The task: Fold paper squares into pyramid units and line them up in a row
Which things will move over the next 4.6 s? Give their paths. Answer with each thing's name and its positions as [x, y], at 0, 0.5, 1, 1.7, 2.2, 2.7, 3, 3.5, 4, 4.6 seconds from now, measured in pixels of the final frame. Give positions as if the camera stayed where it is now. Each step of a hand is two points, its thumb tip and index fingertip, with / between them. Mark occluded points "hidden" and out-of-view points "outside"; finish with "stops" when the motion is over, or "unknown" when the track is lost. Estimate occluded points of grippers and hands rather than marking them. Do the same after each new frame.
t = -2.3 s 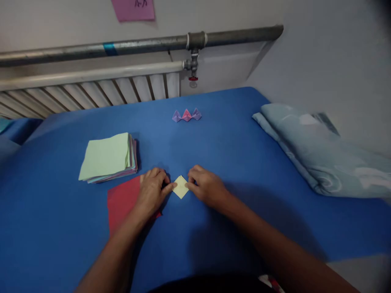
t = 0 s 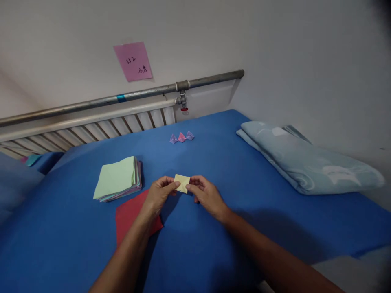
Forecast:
yellow folded paper: [181, 183] [184, 184] [183, 187] [185, 188] [186, 185] [182, 190] [182, 197] stops
left hand: [181, 181]/[177, 184] [183, 182]/[180, 186] [183, 188]/[176, 189] [186, 193]/[182, 191] [186, 191]/[181, 189] [177, 189]/[181, 187] [177, 198]/[181, 198] [179, 204]/[183, 201] stops
right hand: [187, 185]/[188, 183] [185, 188]/[185, 190] [184, 191]/[182, 190] [185, 188]/[185, 190] [185, 186]/[184, 188] [184, 186]/[185, 190] [185, 199]/[183, 198] [190, 206]/[183, 201] [190, 206]/[185, 203] [189, 204]/[184, 200]

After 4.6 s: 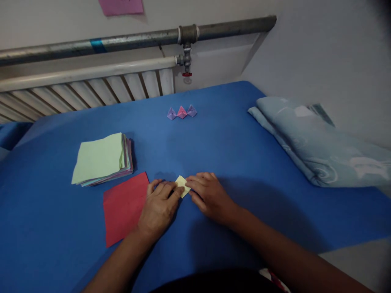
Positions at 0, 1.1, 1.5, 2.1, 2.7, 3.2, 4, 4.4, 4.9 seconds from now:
left hand: [177, 193]/[184, 188] [178, 189]/[183, 186] [178, 185]/[181, 186] [176, 183]/[179, 182] [175, 182]/[178, 181] [175, 182]/[176, 179] [177, 194]/[185, 187] [176, 197]/[184, 188] [171, 200]/[177, 189]
right hand: [189, 192]/[183, 187] [190, 189]/[187, 188] [189, 185]/[188, 188] [189, 181]/[188, 187] [188, 182]/[188, 185] [188, 182]/[189, 186] [193, 182]/[194, 180] [187, 199]/[177, 186] [184, 200]/[178, 187]

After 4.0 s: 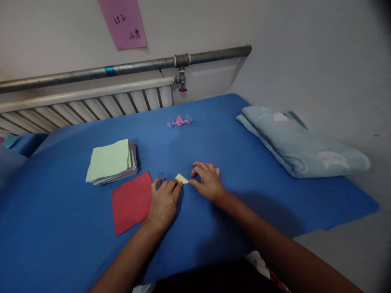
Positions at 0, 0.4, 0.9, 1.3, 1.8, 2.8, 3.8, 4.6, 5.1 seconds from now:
yellow folded paper: [181, 179] [179, 177] [177, 179] [179, 178] [184, 180] [178, 173] [180, 170] [175, 167] [173, 166]
left hand: [176, 189]/[184, 183] [176, 191]/[182, 184] [171, 194]/[176, 185] [177, 186]/[179, 181] [180, 181]/[179, 181] [177, 170]/[180, 172] [176, 172]/[178, 171] [173, 165]/[174, 162] [172, 165]/[174, 163]
right hand: [190, 179]/[191, 178] [185, 194]/[176, 182] [183, 194]/[177, 184] [190, 195]/[181, 184] [186, 153]/[182, 150] [180, 164]/[183, 163] [182, 169]/[176, 163] [180, 163]/[174, 164] [178, 167]/[170, 166]

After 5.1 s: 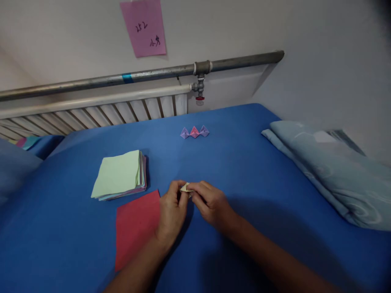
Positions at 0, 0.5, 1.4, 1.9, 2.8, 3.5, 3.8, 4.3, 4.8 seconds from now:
yellow folded paper: [186, 189] [187, 189] [188, 190] [193, 198] [194, 193] [187, 191] [183, 193] [188, 200] [192, 200]
left hand: [186, 188]/[187, 185] [186, 187]/[184, 179] [191, 192]/[190, 195] [197, 197]/[193, 209] [198, 197]/[192, 207] [183, 188]/[182, 196] [182, 191]/[180, 196] [183, 197]/[188, 198] [188, 207]/[193, 203]
right hand: [193, 192]/[184, 189] [195, 191]/[183, 188] [192, 190]/[192, 194] [191, 189]/[193, 198] [194, 185]/[194, 192] [196, 189]/[193, 186] [191, 202]/[186, 200] [191, 203]/[188, 203] [197, 207]/[193, 203]

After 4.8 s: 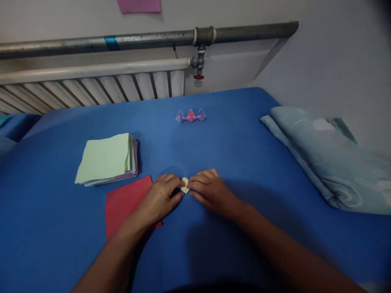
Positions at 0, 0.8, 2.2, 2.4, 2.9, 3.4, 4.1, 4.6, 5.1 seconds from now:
left hand: [181, 192]/[186, 188] [183, 188]/[185, 189] [181, 184]/[179, 188] [179, 183]/[176, 186] [180, 181]/[178, 186] [180, 181]/[178, 186] [179, 181]/[175, 183] [179, 182]/[172, 183] [179, 181]/[183, 176]
right hand: [191, 192]/[186, 189] [189, 190]/[188, 190] [190, 184]/[190, 187] [189, 182]/[190, 186] [189, 181]/[191, 185] [189, 180]/[191, 185] [187, 180]/[190, 180] [190, 180]/[192, 179] [191, 180]/[192, 178]

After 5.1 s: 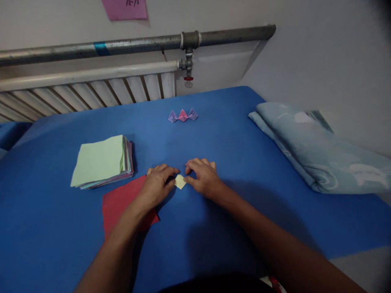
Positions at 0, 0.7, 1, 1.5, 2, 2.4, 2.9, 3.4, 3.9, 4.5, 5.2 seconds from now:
yellow folded paper: [180, 181] [181, 185] [180, 182] [179, 173] [182, 173] [180, 181] [180, 179] [183, 184] stops
left hand: [175, 178]/[179, 174] [179, 181]/[177, 181] [182, 180]/[175, 178] [180, 174]/[175, 175] [183, 175]/[179, 174] [180, 180]/[177, 179] [180, 180]/[180, 180] [176, 183]/[180, 184] [179, 188]/[184, 186] [179, 188]/[185, 188] [177, 183]/[176, 188]
right hand: [186, 177]/[187, 175] [182, 181]/[181, 178] [181, 179]/[179, 175] [183, 171]/[184, 166] [184, 175]/[183, 170] [184, 183]/[180, 174] [186, 178]/[181, 177] [186, 181]/[186, 185] [189, 187]/[186, 187] [188, 185]/[188, 188] [187, 181]/[189, 184]

